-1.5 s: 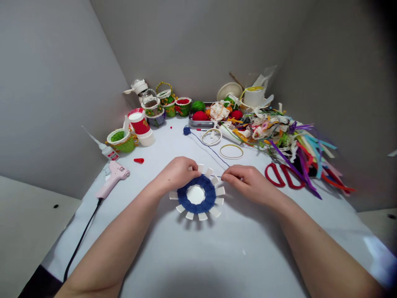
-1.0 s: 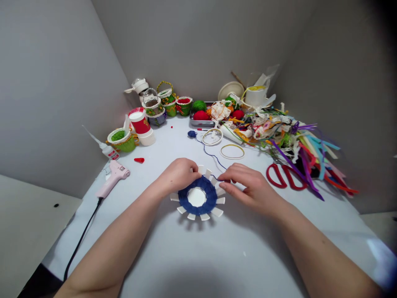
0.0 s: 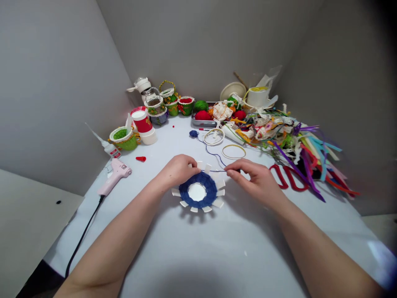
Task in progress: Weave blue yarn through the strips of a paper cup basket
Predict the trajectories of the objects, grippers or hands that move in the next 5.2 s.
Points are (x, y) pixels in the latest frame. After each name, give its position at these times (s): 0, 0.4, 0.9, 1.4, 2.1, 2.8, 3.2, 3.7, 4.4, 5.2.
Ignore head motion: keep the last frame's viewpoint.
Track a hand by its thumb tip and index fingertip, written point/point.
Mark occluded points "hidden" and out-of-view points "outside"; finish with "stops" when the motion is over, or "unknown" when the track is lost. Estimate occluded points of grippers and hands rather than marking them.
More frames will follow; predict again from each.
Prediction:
paper cup basket woven with blue yarn: (198, 191) (198, 191) (199, 188) (206, 192) (206, 202) (199, 196) (201, 189) (206, 203) (204, 203) (200, 193)
left hand: (199, 170)/(197, 173) (199, 169)/(196, 173) (200, 165)/(197, 171) (203, 172)/(199, 175) (210, 179)/(205, 182) (201, 172)/(196, 178) (200, 168)/(195, 173) (204, 184)/(200, 178) (203, 179)/(200, 183) (195, 169)/(192, 173)
right hand: (229, 172)/(225, 173) (233, 171)/(227, 170) (219, 178)/(224, 188) (226, 172)/(231, 183) (226, 177)/(231, 190) (227, 182)/(226, 187) (228, 173)/(227, 185) (223, 176)/(225, 190) (226, 176)/(228, 184) (227, 175)/(225, 181)

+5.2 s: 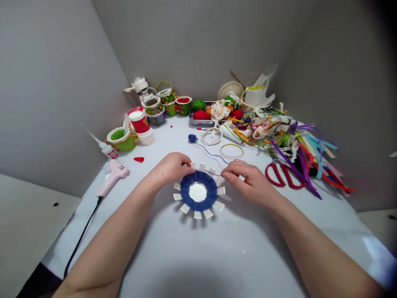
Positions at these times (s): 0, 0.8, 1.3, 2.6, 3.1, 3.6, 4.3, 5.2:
paper cup basket woven with blue yarn: (198, 192) (204, 200) (206, 209) (201, 195) (203, 193) (206, 204) (201, 197) (200, 193)
left hand: (194, 169)/(190, 173) (199, 182)/(198, 170) (207, 188)/(209, 187) (200, 174)/(197, 178) (200, 172)/(196, 178) (209, 182)/(205, 184) (201, 176)/(197, 178) (198, 173)/(194, 176)
right hand: (225, 174)/(223, 180) (221, 176)/(223, 188) (221, 177)/(224, 190) (228, 178)/(227, 183) (220, 175)/(228, 188) (222, 177)/(225, 188) (225, 182)/(222, 183) (227, 184)/(224, 183)

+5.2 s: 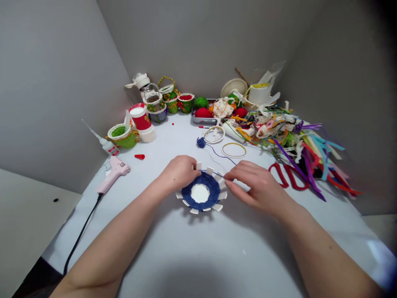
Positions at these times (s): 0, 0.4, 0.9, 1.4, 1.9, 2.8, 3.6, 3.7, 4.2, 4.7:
paper cup basket woven with blue yarn: (200, 192) (202, 187) (202, 185) (205, 187) (204, 189) (208, 190) (211, 206) (213, 206) (215, 203) (211, 195)
left hand: (199, 172)/(195, 174) (201, 169)/(196, 171) (204, 164)/(197, 171) (207, 173)/(205, 169) (178, 166)/(191, 166) (183, 170)/(193, 169) (196, 176)/(202, 173) (208, 190)/(207, 177) (217, 184)/(216, 179) (204, 175)/(207, 175)
right hand: (229, 183)/(226, 183) (233, 166)/(229, 175) (223, 174)/(221, 179) (223, 171)/(225, 180) (222, 173)/(227, 182) (223, 172)/(229, 183) (221, 179)/(229, 191) (221, 179)/(231, 191) (224, 176)/(232, 187) (230, 169)/(228, 174)

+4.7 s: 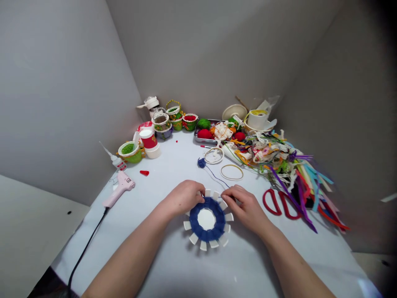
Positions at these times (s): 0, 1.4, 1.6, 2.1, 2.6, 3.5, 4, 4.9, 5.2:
paper cup basket woven with blue yarn: (207, 219) (208, 229) (205, 225) (205, 219) (206, 217) (203, 219) (204, 220) (207, 219) (207, 218)
small ball of blue yarn: (201, 163) (201, 163) (207, 166) (212, 168) stops
left hand: (202, 199)/(204, 199) (211, 206)/(210, 207) (208, 203)/(207, 206) (206, 197)/(206, 199) (203, 197)/(204, 198) (205, 200)/(204, 201) (206, 198)/(202, 201) (208, 199)/(204, 202) (207, 193)/(200, 201)
right hand: (225, 197)/(223, 201) (220, 203)/(217, 206) (228, 198)/(226, 199) (230, 200)/(227, 205) (226, 200)/(237, 214) (228, 197)/(226, 202) (225, 202)/(225, 208) (227, 200)/(230, 215) (225, 202)/(235, 216)

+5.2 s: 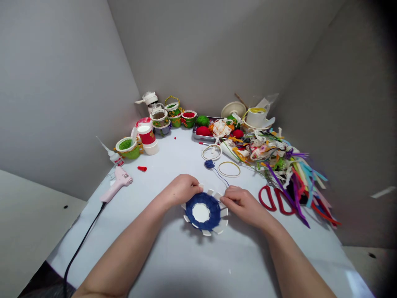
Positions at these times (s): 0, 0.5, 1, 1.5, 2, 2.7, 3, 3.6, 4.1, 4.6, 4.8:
paper cup basket woven with blue yarn: (202, 212) (201, 222) (200, 213) (200, 214) (201, 214) (202, 214) (202, 207) (203, 231) (198, 213) (196, 208) (196, 207)
left hand: (203, 188)/(196, 196) (210, 208)/(214, 200) (205, 192)/(202, 196) (205, 192)/(202, 196) (204, 191)/(200, 196) (203, 195)/(202, 196) (202, 185)/(201, 188) (212, 216)/(216, 208) (203, 192)/(201, 195) (198, 187)/(196, 191) (198, 187)/(195, 190)
right hand: (220, 197)/(230, 211) (216, 203)/(223, 213) (225, 193)/(224, 199) (222, 201)/(220, 203) (221, 204)/(220, 206) (219, 198)/(224, 214) (220, 198)/(227, 210) (218, 211)/(224, 223) (223, 195)/(218, 195) (216, 189)/(213, 193) (215, 196)/(215, 198)

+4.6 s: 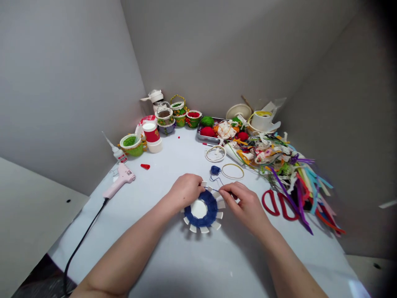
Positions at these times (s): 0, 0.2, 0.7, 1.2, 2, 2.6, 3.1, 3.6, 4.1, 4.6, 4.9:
paper cup basket woven with blue yarn: (200, 209) (200, 208) (202, 207) (203, 209) (206, 210) (208, 217) (209, 215) (210, 217) (208, 214) stops
left hand: (203, 188)/(200, 192) (202, 188)/(199, 191) (204, 185)/(201, 188) (208, 185)/(203, 192) (206, 189)/(203, 186) (207, 195)/(210, 196) (208, 195)/(210, 195) (213, 200)/(213, 197) (210, 190)/(209, 195) stops
right hand: (223, 191)/(219, 195) (221, 198)/(221, 201) (231, 196)/(227, 192) (223, 199)/(230, 212) (224, 195)/(227, 206) (221, 196)/(224, 204) (225, 195)/(222, 198) (222, 198)/(224, 206) (232, 198)/(231, 202) (226, 206)/(224, 205) (231, 207)/(229, 208)

